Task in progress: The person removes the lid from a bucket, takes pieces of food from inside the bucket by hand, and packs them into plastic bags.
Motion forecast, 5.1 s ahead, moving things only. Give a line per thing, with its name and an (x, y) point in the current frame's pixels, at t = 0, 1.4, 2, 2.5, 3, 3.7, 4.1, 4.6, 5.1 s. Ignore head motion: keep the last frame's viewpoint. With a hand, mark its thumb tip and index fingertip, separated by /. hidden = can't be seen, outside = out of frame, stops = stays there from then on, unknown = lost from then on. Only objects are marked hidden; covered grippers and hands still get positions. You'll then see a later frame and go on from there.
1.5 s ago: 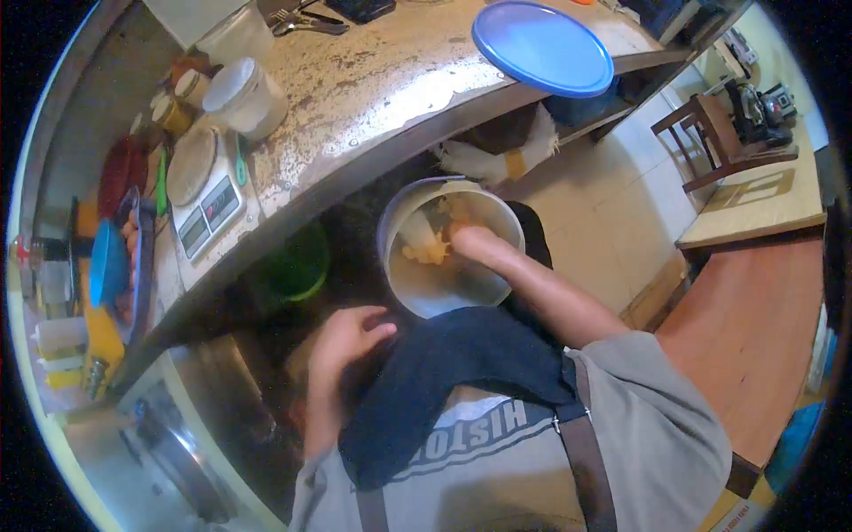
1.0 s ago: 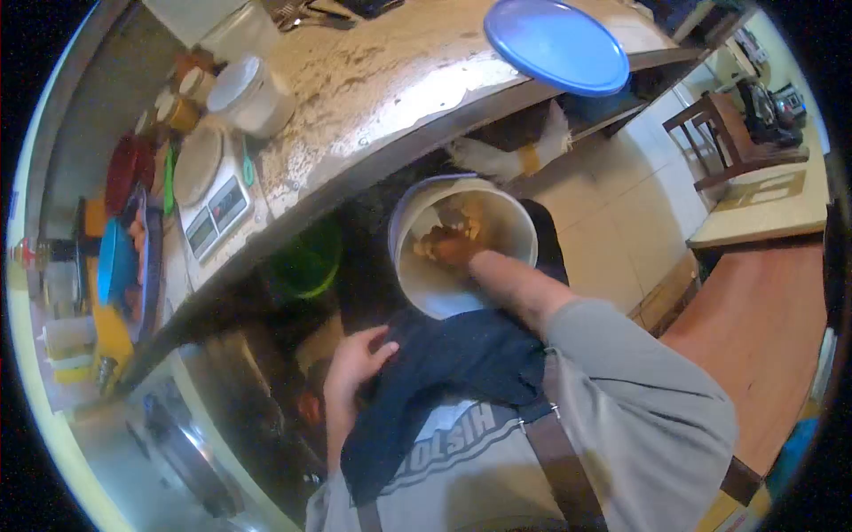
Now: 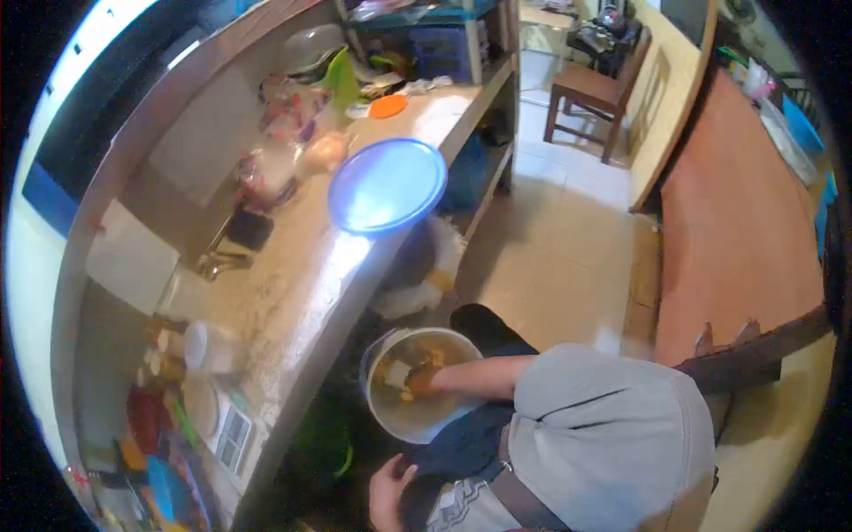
flat pack of plastic bags: (397, 372) (397, 372) (397, 372) (397, 372) (397, 372) (397, 372) (404, 375) (419, 381) (398, 391)
left hand: (417, 467)/(403, 455) (279, 497)/(261, 467) unknown
right hand: (413, 391)/(410, 384) (294, 292)/(292, 279) (297, 293)/(297, 283) (296, 294)/(298, 282) (294, 296)/(295, 280) (409, 390)/(403, 379) (407, 382)/(399, 375) (432, 356)/(414, 343) (411, 371)/(398, 356)

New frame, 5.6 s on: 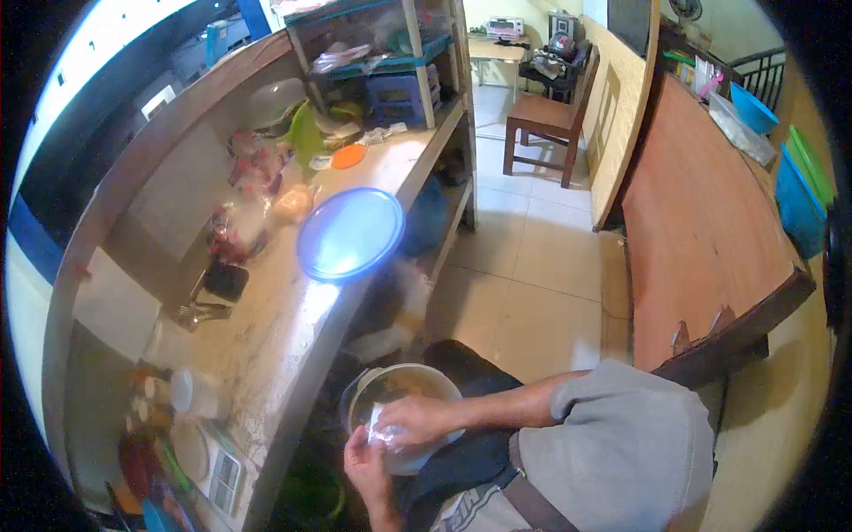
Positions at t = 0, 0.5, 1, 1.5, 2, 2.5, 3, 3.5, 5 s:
flat pack of plastic bags: (381, 426) (383, 430) (392, 438) (393, 440) (389, 439) (386, 442) (393, 443) (394, 435) (425, 443)
left hand: (379, 437)/(361, 425) (380, 431)/(378, 435) (384, 435)/(382, 437) (418, 442)/(386, 420) (410, 437)/(381, 423) (399, 432)/(389, 428) (405, 432)/(401, 422) (407, 432)/(404, 429) (421, 449)/(411, 442)
right hand: (392, 442)/(374, 426) (391, 433)/(384, 422) (395, 429)/(397, 422) (394, 435)/(391, 430) (408, 436)/(404, 427) (396, 431)/(398, 422) (388, 434)/(385, 425) (390, 430)/(381, 420) (457, 368)/(442, 363)

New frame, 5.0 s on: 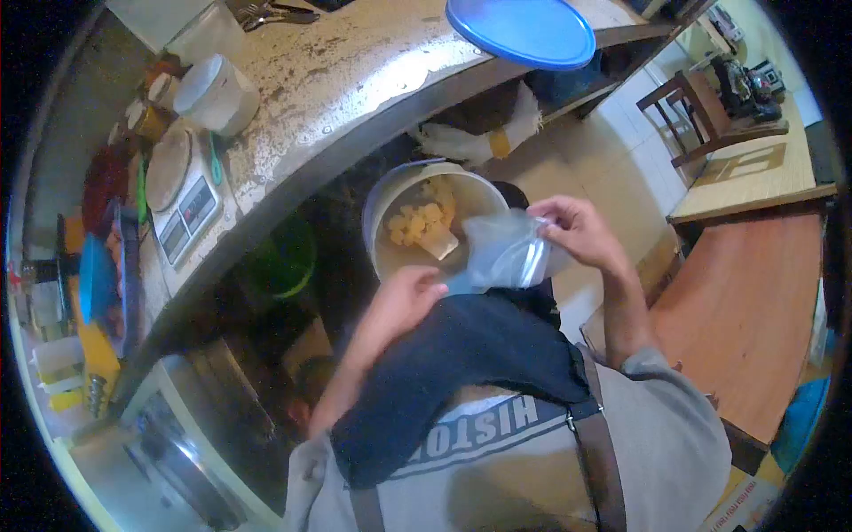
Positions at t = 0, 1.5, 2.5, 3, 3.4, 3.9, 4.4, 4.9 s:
flat pack of plastic bags: (455, 283) (467, 257) (450, 241) (410, 261) (413, 248) (438, 278) (412, 259) (437, 261)
clear plastic bag: (507, 250) (474, 172) (465, 137) (395, 8) (444, 35) (444, 35) (444, 35) (491, 68)
clear plastic bag: hidden hidden (388, 244) (330, 259) (338, 235) (382, 247) (446, 185) (451, 62)
left hand: (443, 285)/(432, 270) (439, 252)/(439, 242) (406, 265)/(383, 228) (361, 279)/(342, 244) (355, 257)/(361, 262) (406, 275)/(401, 258) (383, 257)/(379, 252) (409, 254)/(410, 246)
right hand: (544, 229)/(532, 212) (534, 166)/(545, 113) (499, 120)/(490, 80) outside (418, 1)/outside (411, 237)/(400, 221) (481, 171)/(471, 150) (482, 75)/(495, 63)

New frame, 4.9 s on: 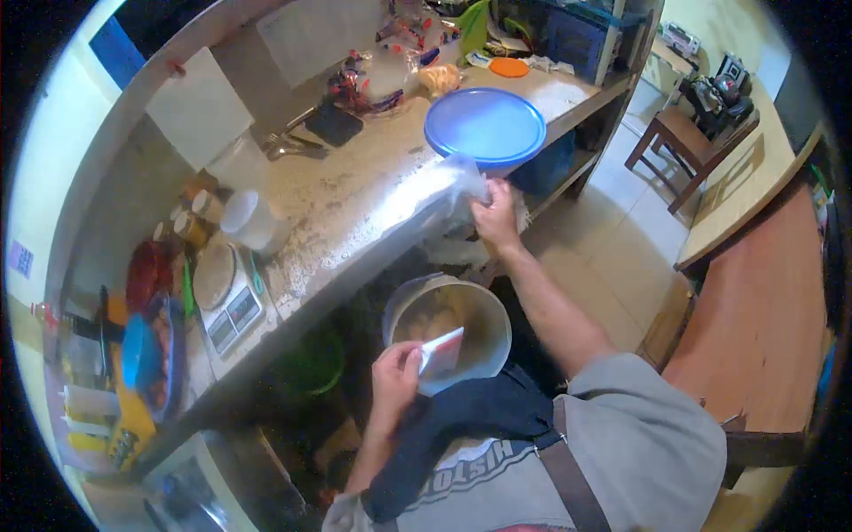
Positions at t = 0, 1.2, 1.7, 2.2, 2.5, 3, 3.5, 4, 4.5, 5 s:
round blue lid: (485, 128) (485, 128) (476, 127) (497, 113) (443, 143) stops
flat pack of plastic bags: (441, 352) (445, 359) (440, 355) (436, 362) (440, 370) (433, 348) (325, 255) (344, 186) stops
clear plastic bag: (466, 186) hidden hidden (466, 149) (473, 179) (487, 243) (477, 320) (458, 316) (434, 291) (442, 364)
clear plastic bag: (433, 189) (396, 128) (398, 115) (398, 115) (398, 115) (398, 115) hidden hidden hidden hidden
left hand: (417, 349)/(418, 343) (419, 361)/(421, 356) (410, 359)/(412, 355) (411, 364)/(411, 360) (414, 362)/(415, 356) (408, 345)/(408, 339) (289, 283)/(286, 278) (314, 211)/(306, 201) (465, 353)/(450, 319) (415, 383)/(415, 380)
right hand: (460, 193)/(470, 180) (388, 91)/(389, 80) (480, 128)/(468, 108) (524, 152)/(525, 139) (468, 183)/(461, 169) (488, 232)/(485, 191) (477, 304)/(466, 285) (465, 290)/(454, 259) (449, 263)/(447, 246) (491, 350)/(490, 345)

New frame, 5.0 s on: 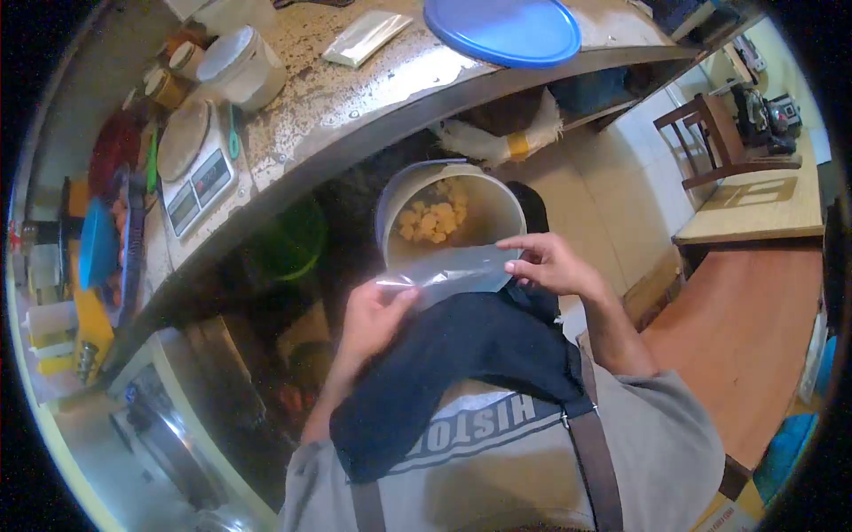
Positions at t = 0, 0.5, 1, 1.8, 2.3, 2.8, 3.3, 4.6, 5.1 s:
clear plastic bag: (450, 271) (445, 271) (436, 278) (423, 276) (433, 259) (440, 275) (441, 278) (459, 370) (462, 268)
pale round food piece: hidden hidden hidden hidden (471, 223) (454, 251) (440, 273) (461, 337) (499, 267)
left hand: (412, 289)/(411, 284) (435, 276)/(420, 278) (427, 286)/(407, 292) (407, 267)/(399, 264) (420, 246)/(412, 240) (434, 257)/(427, 255) (436, 282)/(425, 272) (384, 517)/(400, 512) (423, 248)/(412, 245)
right hand: (508, 266)/(506, 259) (452, 280)/(464, 271) (431, 226)/(429, 213) (434, 238)/(438, 230) (471, 238)/(458, 197) (457, 269)/(454, 254) (464, 275)/(456, 266) (451, 250)/(448, 247) (463, 224)/(457, 208)

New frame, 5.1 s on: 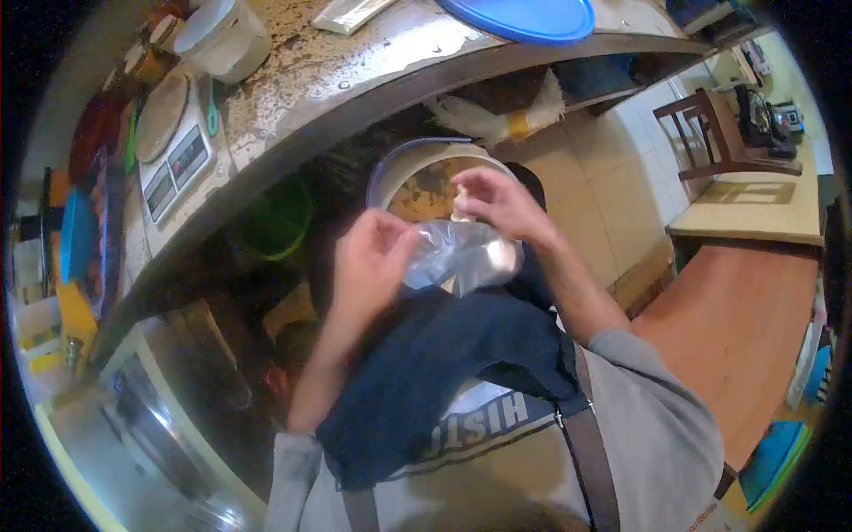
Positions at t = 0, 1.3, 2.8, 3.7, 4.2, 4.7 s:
clear plastic bag: (459, 257) (442, 267) (427, 244) (421, 273) stops
pair of pale food pieces: hidden hidden (469, 202) (422, 269) stops
left hand: (416, 232)/(405, 229) (427, 281)/(418, 281) (422, 242)/(414, 250) (414, 283)/(399, 294) (413, 285)/(394, 293) (421, 274)/(398, 282)
right hand: (459, 206)/(453, 189) (438, 203)/(433, 193) (480, 210)/(468, 198) (444, 206)/(443, 193) (411, 226)/(412, 215) (434, 231)/(425, 214)

